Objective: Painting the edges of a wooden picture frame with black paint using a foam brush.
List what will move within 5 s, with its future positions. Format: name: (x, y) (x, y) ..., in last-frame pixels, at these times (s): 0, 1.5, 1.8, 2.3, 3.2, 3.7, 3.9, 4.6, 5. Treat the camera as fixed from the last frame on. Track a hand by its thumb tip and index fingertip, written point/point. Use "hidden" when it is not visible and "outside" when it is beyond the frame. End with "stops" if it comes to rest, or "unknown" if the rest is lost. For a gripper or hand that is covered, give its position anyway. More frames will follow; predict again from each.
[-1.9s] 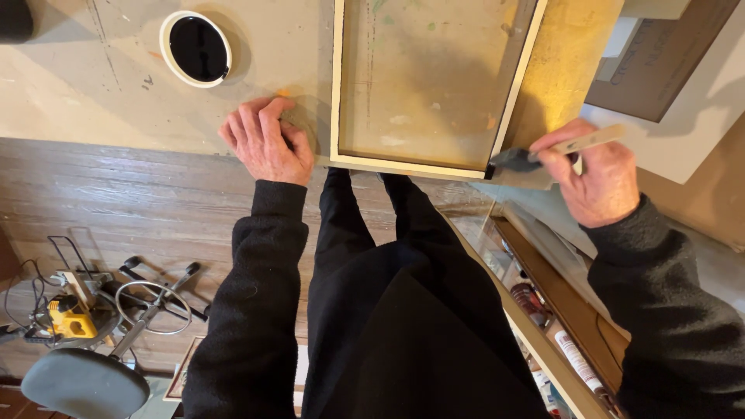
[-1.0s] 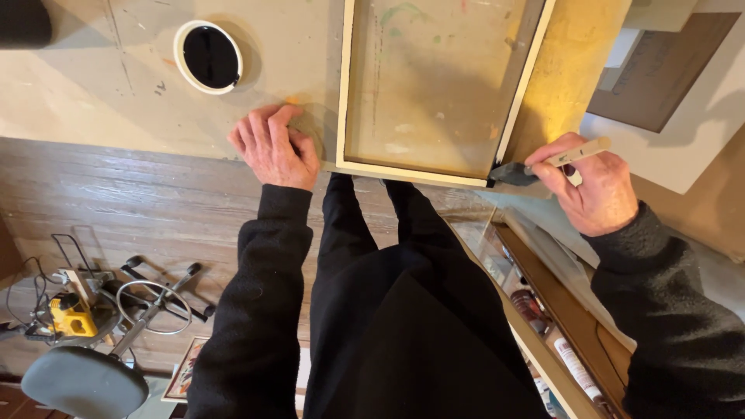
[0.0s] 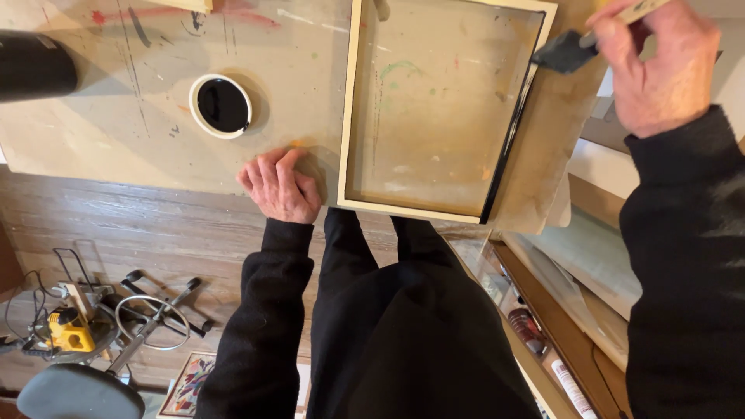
black foam brush with wooden handle: (598, 34) (594, 49) (577, 94) (575, 103) (579, 111) (572, 123) (538, 169) (557, 163) (549, 161)
right hand: (618, 35)/(610, 37) (588, 61)/(593, 44) (564, 96)/(576, 76) (568, 100)/(574, 83) (562, 116)/(570, 97) (556, 133)/(562, 115) (534, 178)/(534, 156) (544, 176)/(546, 152) (542, 168)/(542, 144)

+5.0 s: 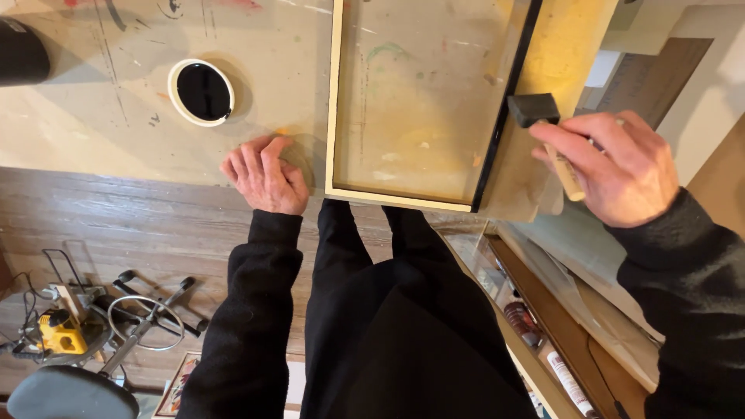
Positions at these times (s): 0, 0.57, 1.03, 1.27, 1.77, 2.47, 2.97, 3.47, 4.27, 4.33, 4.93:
black foam brush with wooden handle: (548, 144) (527, 195) (516, 222) (537, 218) (537, 178) (613, 4) outside outside outside outside outside
left hand: (284, 166)/(286, 138) (286, 165)/(287, 138) (285, 167)/(286, 139) (286, 166)/(287, 140) (287, 168)/(287, 140) (292, 166)/(290, 138) (296, 169)/(293, 143) (305, 170)/(300, 145) stops
right hand: (541, 151)/(541, 126) (529, 211)/(517, 182) (514, 231)/(505, 203) (539, 225)/(532, 207) (529, 186)/(526, 177) (596, 23)/(595, 17) outside outside outside outside outside

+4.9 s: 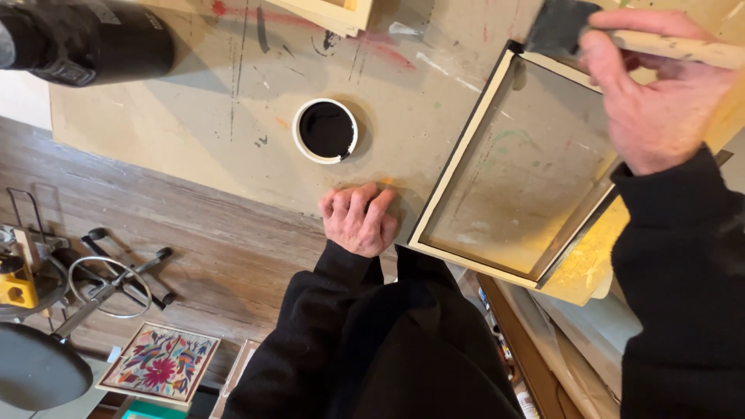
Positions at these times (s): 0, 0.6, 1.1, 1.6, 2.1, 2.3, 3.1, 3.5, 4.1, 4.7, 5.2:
black foam brush with wooden handle: (629, 41) (610, 45) (619, 42) (632, 51) outside (703, 86) (702, 76) (704, 77) (675, 81) (646, 71) (591, 27)
left hand: (383, 208)/(389, 188) (381, 209)/(386, 188) (378, 208)/(384, 187) (375, 208)/(383, 186) (376, 208)/(383, 186) (374, 208)/(382, 188) (371, 209)/(377, 188) (373, 204)/(378, 187) (368, 207)/(376, 186) stops
right hand: (600, 42)/(603, 29) (590, 54)/(586, 38) (597, 51)/(602, 39) (608, 57)/(611, 42) (722, 84)/(722, 71) (678, 95)/(689, 79) (673, 98)/(684, 81) (683, 88)/(689, 76) (652, 98)/(671, 84) (628, 92)/(648, 73) (583, 55)/(598, 42)

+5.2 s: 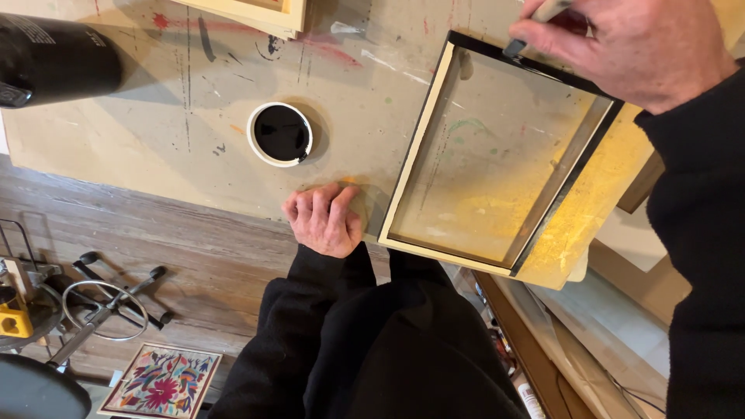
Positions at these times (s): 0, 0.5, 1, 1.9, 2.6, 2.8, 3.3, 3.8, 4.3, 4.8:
black foam brush with wooden handle: (541, 16) (613, 54) (714, 72) (549, 50) (512, 31) (497, 44) (455, 80) (408, 121) (340, 133) (347, 150)
left hand: (345, 208)/(352, 184) (350, 208)/(356, 185) (350, 208)/(357, 185) (355, 208)/(358, 187) (357, 209)/(362, 189) (359, 210)/(363, 190) (361, 210)/(366, 189) (363, 206)/(362, 186) (295, 210)/(276, 183) (293, 180)/(248, 106)
right hand: (535, 44)/(550, 31) (581, 63)/(591, 56) (676, 81)/(674, 74) (548, 71)/(580, 56) (505, 54)/(530, 40) unknown

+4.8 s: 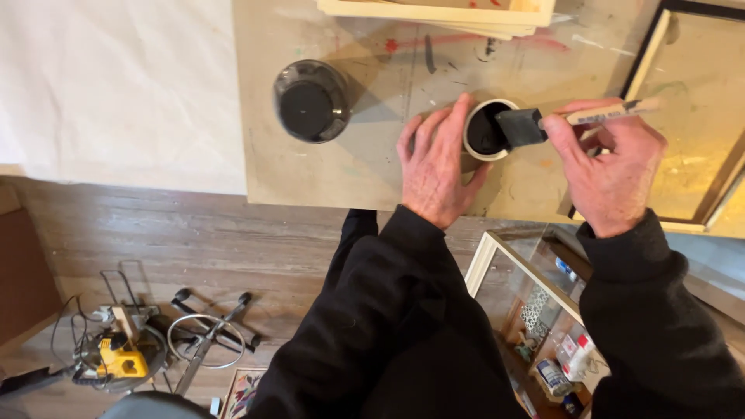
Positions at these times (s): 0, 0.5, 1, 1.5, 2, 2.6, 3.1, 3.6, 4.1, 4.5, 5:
black foam brush with wooden handle: (574, 119) (577, 122) (590, 143) outside outside outside outside outside (739, 49) outside (727, 77)
right hand: (554, 121)/(565, 121) (557, 125)/(567, 122) (568, 143)/(580, 143) outside outside outside (744, 45)/outside (734, 31)/outside (716, 62)/(734, 40) (724, 56)/outside (703, 83)/(723, 62)

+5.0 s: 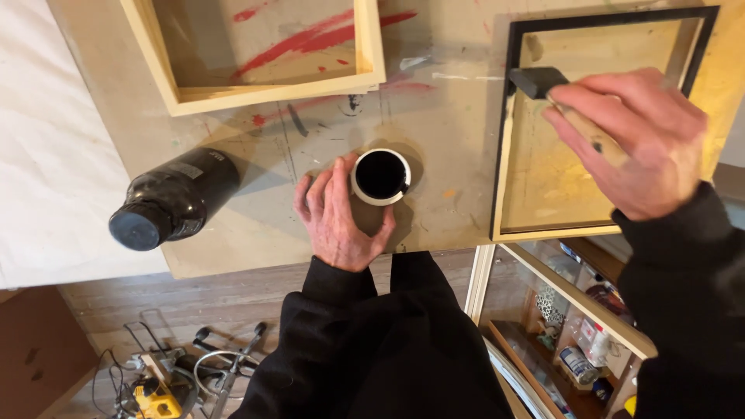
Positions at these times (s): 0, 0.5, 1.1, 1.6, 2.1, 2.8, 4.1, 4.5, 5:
black foam brush with wooden handle: (568, 113) (570, 127) (592, 132) (596, 154) (576, 175) (675, 235) (552, 214) (552, 204) (552, 210)
left hand: (390, 204)/(340, 161) (389, 201)/(341, 162) (402, 201)/(352, 160) (408, 207)/(360, 166) (409, 205)/(360, 163) (411, 204)/(363, 161) (409, 198)/(363, 160) stops
right hand: (551, 119)/(560, 100) (555, 133)/(562, 113) (579, 140)/(589, 122) (593, 163)/(594, 144) (579, 189)/(580, 169) (627, 227)/(636, 214) (541, 234)/(538, 220) (540, 224)/(537, 213) (541, 229)/(539, 219)

